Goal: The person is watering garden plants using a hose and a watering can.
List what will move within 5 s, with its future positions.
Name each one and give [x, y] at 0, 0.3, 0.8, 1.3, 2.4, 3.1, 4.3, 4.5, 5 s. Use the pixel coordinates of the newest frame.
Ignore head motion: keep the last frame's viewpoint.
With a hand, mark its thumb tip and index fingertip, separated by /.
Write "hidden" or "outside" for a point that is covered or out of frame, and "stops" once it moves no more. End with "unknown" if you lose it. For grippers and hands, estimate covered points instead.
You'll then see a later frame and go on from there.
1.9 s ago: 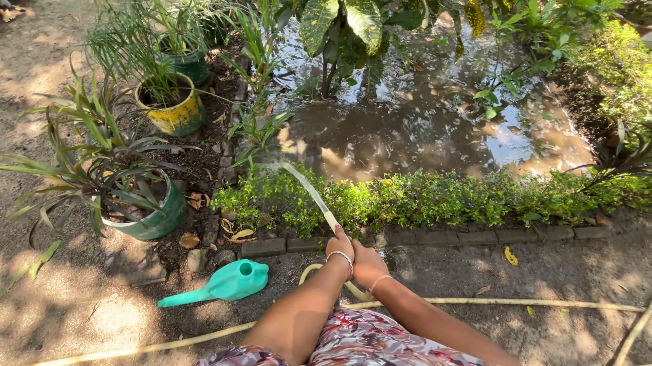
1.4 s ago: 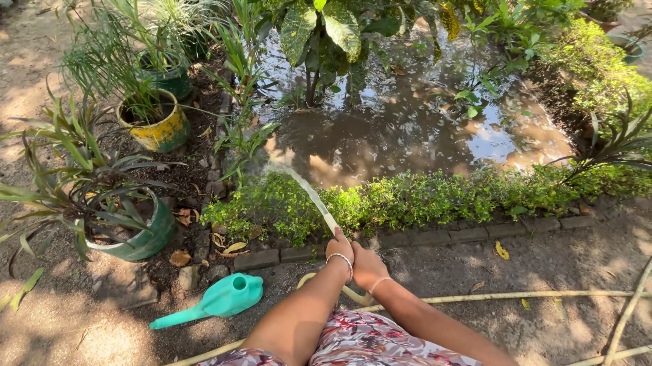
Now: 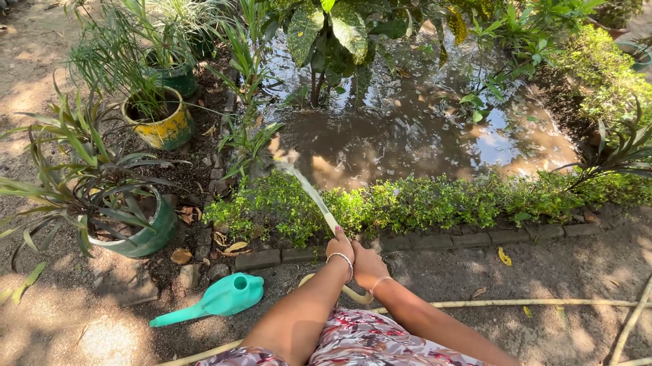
yellow garden hose: [331, 222] [331, 223] [331, 224] [332, 223] [352, 220] [337, 230] [329, 275] [345, 278] [393, 285]
left hand: [337, 226]/[352, 244] [336, 227]/[351, 245] [335, 229]/[351, 246] [336, 227]/[351, 244] [356, 223]/[371, 240] [342, 237]/[354, 258] [333, 283]/[337, 308] [350, 286]/[352, 311] [395, 293]/[394, 320]
right hand: [351, 258]/[350, 245] [350, 260]/[350, 247] [349, 262]/[348, 247] [351, 260]/[351, 248] [377, 255]/[375, 240] [342, 268]/[349, 256] [321, 320]/[330, 306] [337, 323]/[347, 310] [387, 328]/[394, 318]

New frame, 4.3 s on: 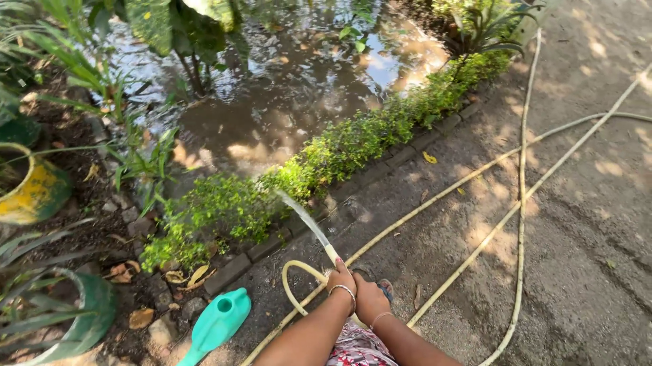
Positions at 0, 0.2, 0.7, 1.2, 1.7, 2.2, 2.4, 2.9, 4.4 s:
yellow garden hose: [332, 253] [348, 247] [389, 229] [418, 218] [445, 200] [466, 187] [455, 188] [412, 210] [280, 273]
left hand: [338, 258]/[352, 276] [353, 251]/[365, 271] [392, 235]/[401, 257] [420, 224]/[423, 246] [446, 207]/[448, 228] [468, 194]/[460, 213] [457, 196]/[454, 216] [414, 216]/[417, 235] [288, 273]/[311, 281]
right hand: [353, 295]/[352, 279] [367, 288]/[368, 272] [407, 266]/[406, 255] [433, 250]/[431, 236] [455, 235]/[453, 222] [466, 223]/[467, 211] [462, 225]/[463, 211] [425, 237]/[422, 239] [318, 310]/[306, 283]

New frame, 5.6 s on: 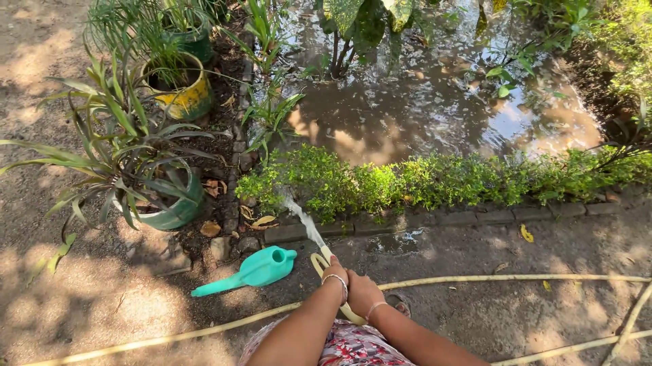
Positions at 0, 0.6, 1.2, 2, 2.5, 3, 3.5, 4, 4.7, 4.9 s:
yellow garden hose: [326, 252] [322, 253] [323, 251] [338, 258] [346, 262] [345, 252] [323, 253] [329, 253] [384, 262] [388, 267]
left hand: [331, 256]/[348, 272] [328, 255]/[345, 269] [329, 254]/[346, 270] [344, 261]/[347, 280] [352, 267]/[352, 286] [350, 256]/[353, 276] [329, 256]/[334, 276] [329, 256]/[340, 274] [386, 268]/[380, 288] [390, 272]/[384, 292]
right hand: [347, 290]/[345, 270] [349, 293]/[345, 268] [350, 293]/[349, 272] [345, 296]/[352, 284] [348, 301]/[354, 291] [348, 290]/[353, 282] [337, 293]/[340, 279] [340, 291]/[343, 279] [386, 305]/[391, 296] [390, 310]/[396, 299]

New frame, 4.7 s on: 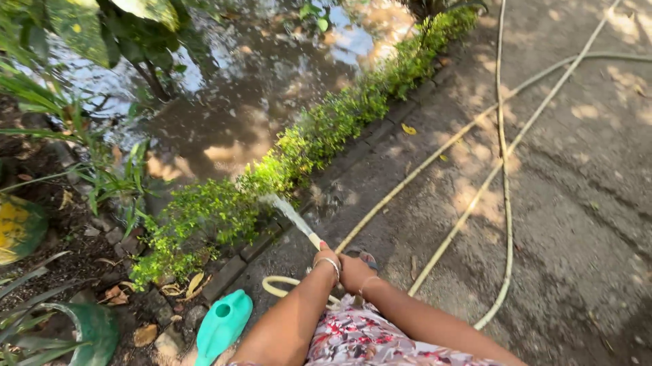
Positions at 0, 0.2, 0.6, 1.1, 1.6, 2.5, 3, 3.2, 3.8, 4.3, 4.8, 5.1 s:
yellow garden hose: [316, 240] [321, 241] [309, 247] [304, 242] [340, 215] [399, 172] [414, 162] [410, 160] [372, 185] [334, 208] [311, 218] [311, 214]
left hand: [321, 242]/[330, 260] [327, 243]/[335, 260] [315, 249]/[324, 264] [311, 243]/[321, 260] [345, 216]/[350, 234] [402, 175]/[404, 195] [417, 167]/[421, 187] [414, 165]/[421, 185] [375, 190]/[387, 205] [338, 210]/[355, 223] [316, 217]/[335, 229] [317, 215]/[335, 224]
right hand: [338, 274]/[338, 263] [344, 275]/[343, 262] [332, 282]/[329, 267] [325, 272]/[326, 263] [360, 241]/[360, 237] [422, 201]/[416, 196] [431, 191]/[426, 188] [429, 190]/[426, 187] [398, 216]/[394, 208] [354, 235]/[353, 227] [332, 245]/[336, 243] [335, 239]/[338, 239]

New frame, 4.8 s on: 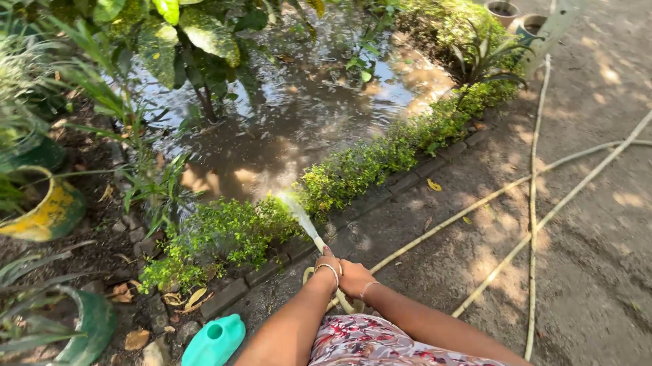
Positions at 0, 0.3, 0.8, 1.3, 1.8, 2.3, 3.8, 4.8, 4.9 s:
yellow garden hose: [320, 244] [321, 241] [353, 240] [382, 229] [348, 251] [316, 258] [338, 265] [299, 264] [295, 268]
left hand: [325, 245]/[341, 261] [326, 243]/[343, 257] [356, 242]/[370, 256] [382, 233]/[394, 251] [351, 253]/[367, 266] [320, 258]/[339, 268] [342, 266]/[357, 277] [302, 264]/[322, 272] [300, 267]/[320, 274]
right hand: [335, 274]/[339, 273] [339, 269]/[342, 270] [370, 266]/[372, 263] [397, 258]/[396, 258] [365, 277]/[366, 272] [341, 283]/[341, 280] [362, 293]/[363, 290] [335, 289]/[326, 278] [332, 289]/[323, 279]

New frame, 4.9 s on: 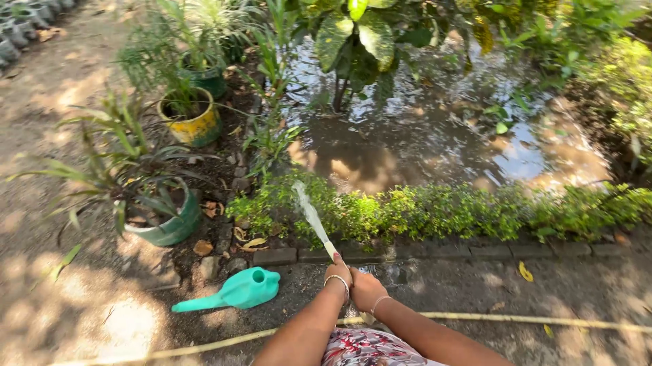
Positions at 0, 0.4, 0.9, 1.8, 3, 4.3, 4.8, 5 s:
yellow garden hose: [330, 249] [309, 259] [313, 265] [318, 261] [333, 257] [433, 277] [489, 280] [498, 287]
left hand: [335, 252]/[349, 269] [315, 262]/[332, 276] [318, 267]/[336, 281] [324, 265]/[339, 277] [337, 263]/[342, 287] [433, 282]/[433, 307] [486, 289]/[477, 311] [496, 295]/[484, 314]
right hand: [350, 283]/[347, 271] [335, 293]/[332, 280] [336, 294]/[335, 285] [335, 292]/[337, 282] [325, 290]/[334, 283] [436, 314]/[434, 310] [483, 321]/[481, 311] [486, 324]/[488, 313]

